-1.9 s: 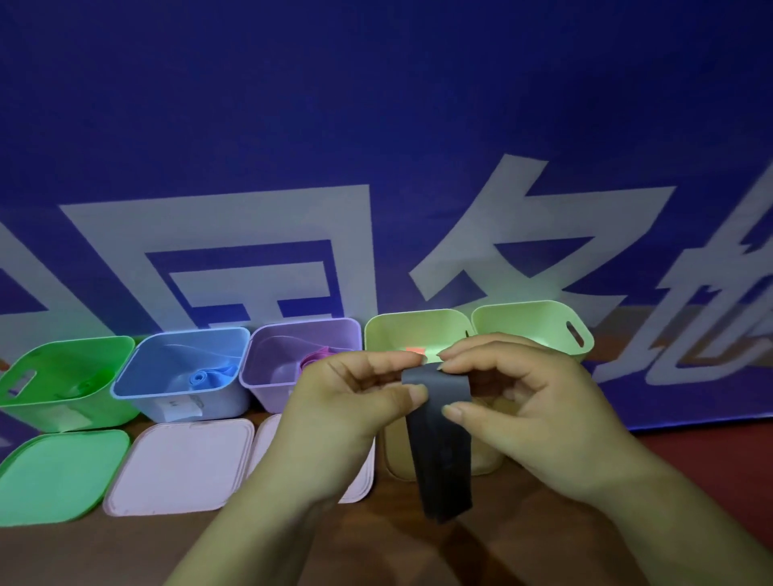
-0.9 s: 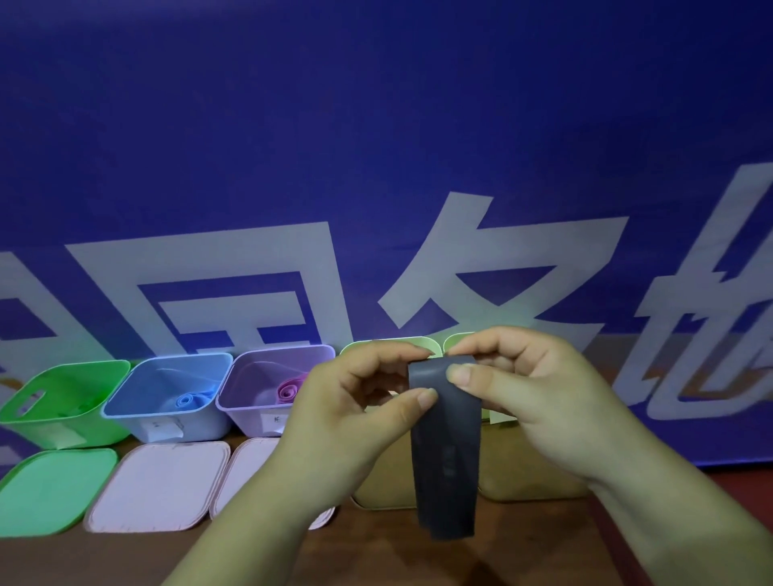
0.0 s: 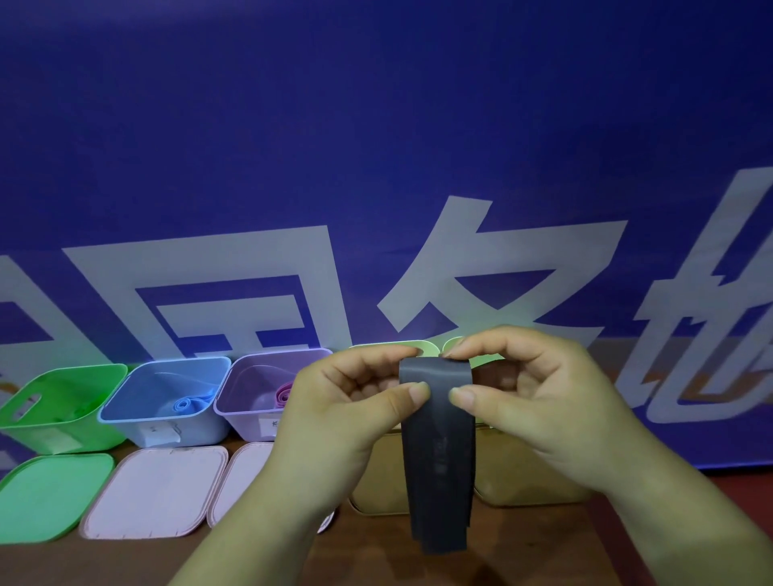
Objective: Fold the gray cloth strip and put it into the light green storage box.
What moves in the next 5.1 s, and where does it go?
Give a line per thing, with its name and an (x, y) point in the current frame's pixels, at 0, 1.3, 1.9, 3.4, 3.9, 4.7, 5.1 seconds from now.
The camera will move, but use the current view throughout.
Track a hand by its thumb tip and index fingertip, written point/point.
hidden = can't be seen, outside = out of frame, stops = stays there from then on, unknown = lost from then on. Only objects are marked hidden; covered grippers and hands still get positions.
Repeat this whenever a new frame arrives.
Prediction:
gray cloth strip: (438, 452) (439, 444) (437, 475) (440, 484) (445, 467) (440, 477) (445, 463)
left hand: (422, 396)/(425, 354) (421, 398)/(424, 354) (428, 404)/(424, 366) (417, 409)/(423, 359) (430, 422)/(429, 363) (416, 419)/(423, 363) (440, 412)/(435, 348)
right hand: (457, 398)/(448, 357) (450, 383)/(444, 349) (455, 406)/(444, 366) (452, 418)/(447, 371) (463, 404)/(452, 364) (453, 429)/(445, 367) (461, 426)/(457, 367)

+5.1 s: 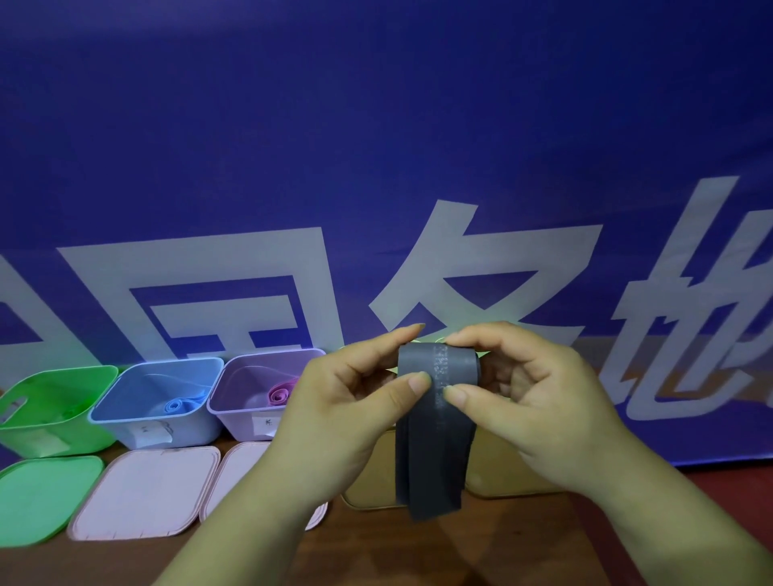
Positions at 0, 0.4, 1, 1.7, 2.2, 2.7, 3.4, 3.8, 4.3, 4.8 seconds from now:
gray cloth strip: (436, 429) (439, 434) (432, 426) (437, 423) (435, 412) (436, 412) (436, 410) (429, 403) (438, 402) (437, 403)
right hand: (450, 396)/(446, 344) (460, 381)/(447, 340) (451, 393)/(445, 348) (461, 371)/(452, 340) (445, 396)/(442, 341) (455, 386)/(448, 339) (453, 367)/(436, 339) (445, 392)/(437, 337) (458, 377)/(447, 337) (457, 382)/(447, 335)

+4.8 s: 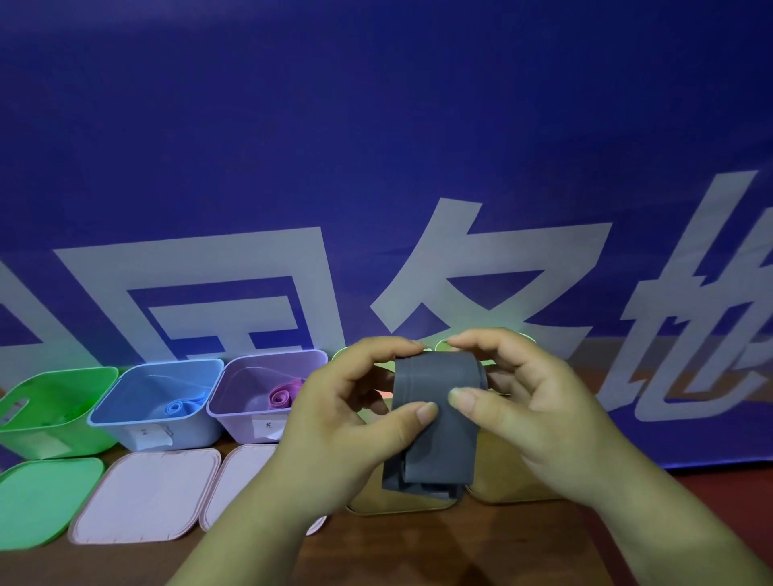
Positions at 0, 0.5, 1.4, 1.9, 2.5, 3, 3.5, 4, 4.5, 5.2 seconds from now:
gray cloth strip: (437, 420) (436, 418) (442, 411) (442, 414) (451, 422) (450, 447) (383, 458) (267, 407) (265, 378) (423, 353)
left hand: (430, 409)/(421, 352) (429, 403)/(421, 353) (428, 408)/(426, 354) (424, 382)/(427, 341) (426, 404)/(424, 379) (435, 449)/(431, 390) (373, 470)/(363, 414) (264, 413)/(267, 368) (250, 384)/(257, 348) (418, 354)/(417, 335)
right hand: (458, 399)/(447, 347) (460, 419)/(447, 350) (461, 393)/(448, 343) (461, 400)/(452, 352) (465, 384)/(446, 350) (466, 401)/(447, 380) (397, 416)/(383, 406) (272, 435)/(273, 378) (278, 400)/(280, 360) (427, 369)/(439, 341)

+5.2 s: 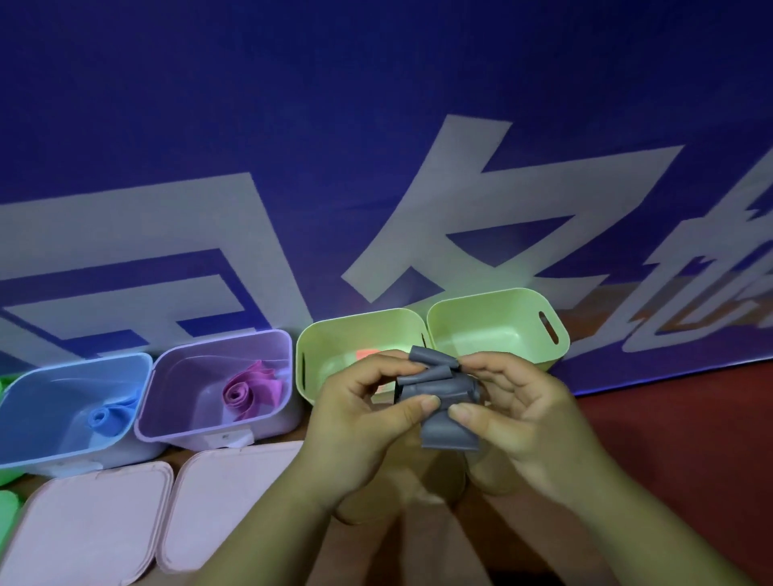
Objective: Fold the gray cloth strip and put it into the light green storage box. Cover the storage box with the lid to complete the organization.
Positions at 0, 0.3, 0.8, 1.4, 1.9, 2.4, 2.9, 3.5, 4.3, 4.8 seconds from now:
gray cloth strip: (440, 394) (495, 328) (499, 348) (493, 342) (493, 342) (493, 342) (493, 342) (493, 342) hidden hidden
brown lid: (498, 469) (498, 469) (498, 469) (498, 469) (525, 437) (580, 424) (606, 451) (588, 442) (542, 371) (511, 321)
left hand: (434, 399)/(429, 366) (497, 331)/(497, 314) (503, 353)/(502, 341) (532, 369)/(519, 342) (541, 495)/(529, 447) (593, 426)/(561, 374) (610, 417)/(603, 392) (581, 412)/(565, 413) (486, 371)/(479, 342) (517, 375)/(483, 311)
right hand: (448, 420)/(460, 365) (536, 355)/(536, 332) (547, 354)/(553, 322) (572, 409)/(588, 373) (587, 461)/(591, 411) (612, 438)/(618, 405) (627, 475)/(631, 434) (610, 480)/(613, 435) (597, 394)/(605, 348) (549, 336)/(569, 303)

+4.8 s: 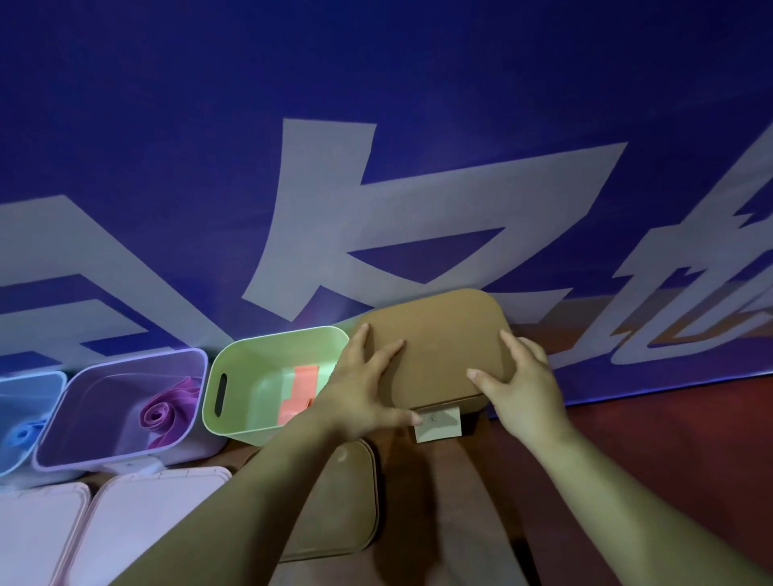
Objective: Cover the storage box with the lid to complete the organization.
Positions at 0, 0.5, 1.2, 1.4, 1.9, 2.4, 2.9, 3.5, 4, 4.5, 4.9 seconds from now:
brown lid: (326, 501) (326, 501) (326, 501) (326, 501) (326, 501) (326, 501) (326, 501) (326, 501) (298, 515) (246, 576) (244, 518)
left hand: (422, 420)/(400, 338) (414, 413)/(401, 343) (413, 397)/(395, 342) (412, 397)/(395, 343) (413, 396)/(396, 343) (410, 391)/(395, 343) (324, 476)/(307, 427) outside/(262, 540) outside/(254, 562) outside/(172, 526) outside/(173, 517)
right hand: (473, 369)/(505, 328) (472, 380)/(503, 343) (465, 381)/(489, 338) (462, 379)/(481, 330) (452, 357)/(477, 311) (447, 353)/(474, 310) (409, 464)/(414, 420) (330, 575)/(348, 506) outside/(339, 539) (255, 556)/(257, 507) (284, 448)/(305, 408)

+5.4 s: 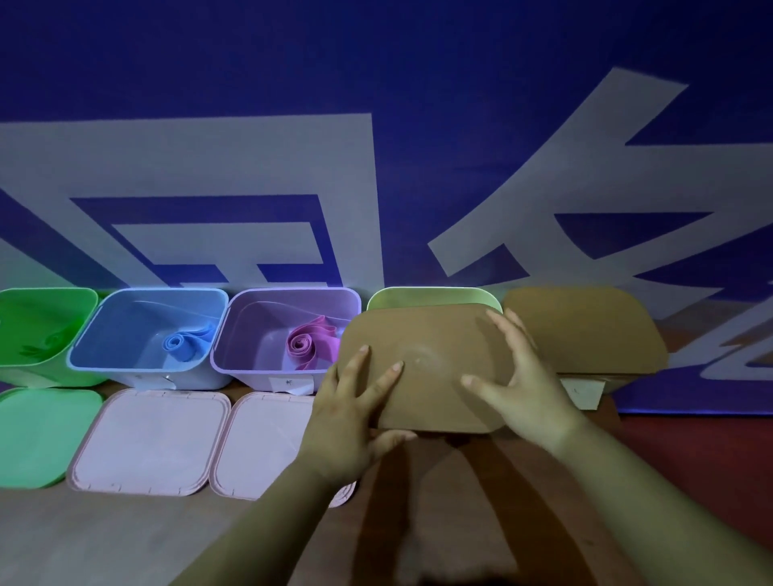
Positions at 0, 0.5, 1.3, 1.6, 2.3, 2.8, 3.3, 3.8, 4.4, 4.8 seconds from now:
brown lid: (429, 367) (436, 331) stops
pale pink lid: (273, 445) (273, 445) (273, 445) (273, 445) (273, 445) (273, 445) (273, 445) (303, 462) (313, 477) (333, 521)
left hand: (415, 431)/(397, 363) (426, 372)/(411, 318) (422, 357)/(411, 313) (418, 349)/(408, 304) (418, 348)/(408, 305) (296, 473)/(284, 430) (259, 546)/(260, 493) (261, 584)/(269, 521) (277, 572)/(272, 529) (250, 525)/(241, 507)
right hand: (461, 377)/(484, 310) (473, 381)/(474, 301) (472, 370)/(472, 300) (473, 371)/(471, 301) (469, 363)/(476, 303) (380, 458)/(388, 395) (326, 528)/(319, 487) (354, 540)/(355, 534) (372, 538)/(377, 530) (375, 509)/(367, 490)

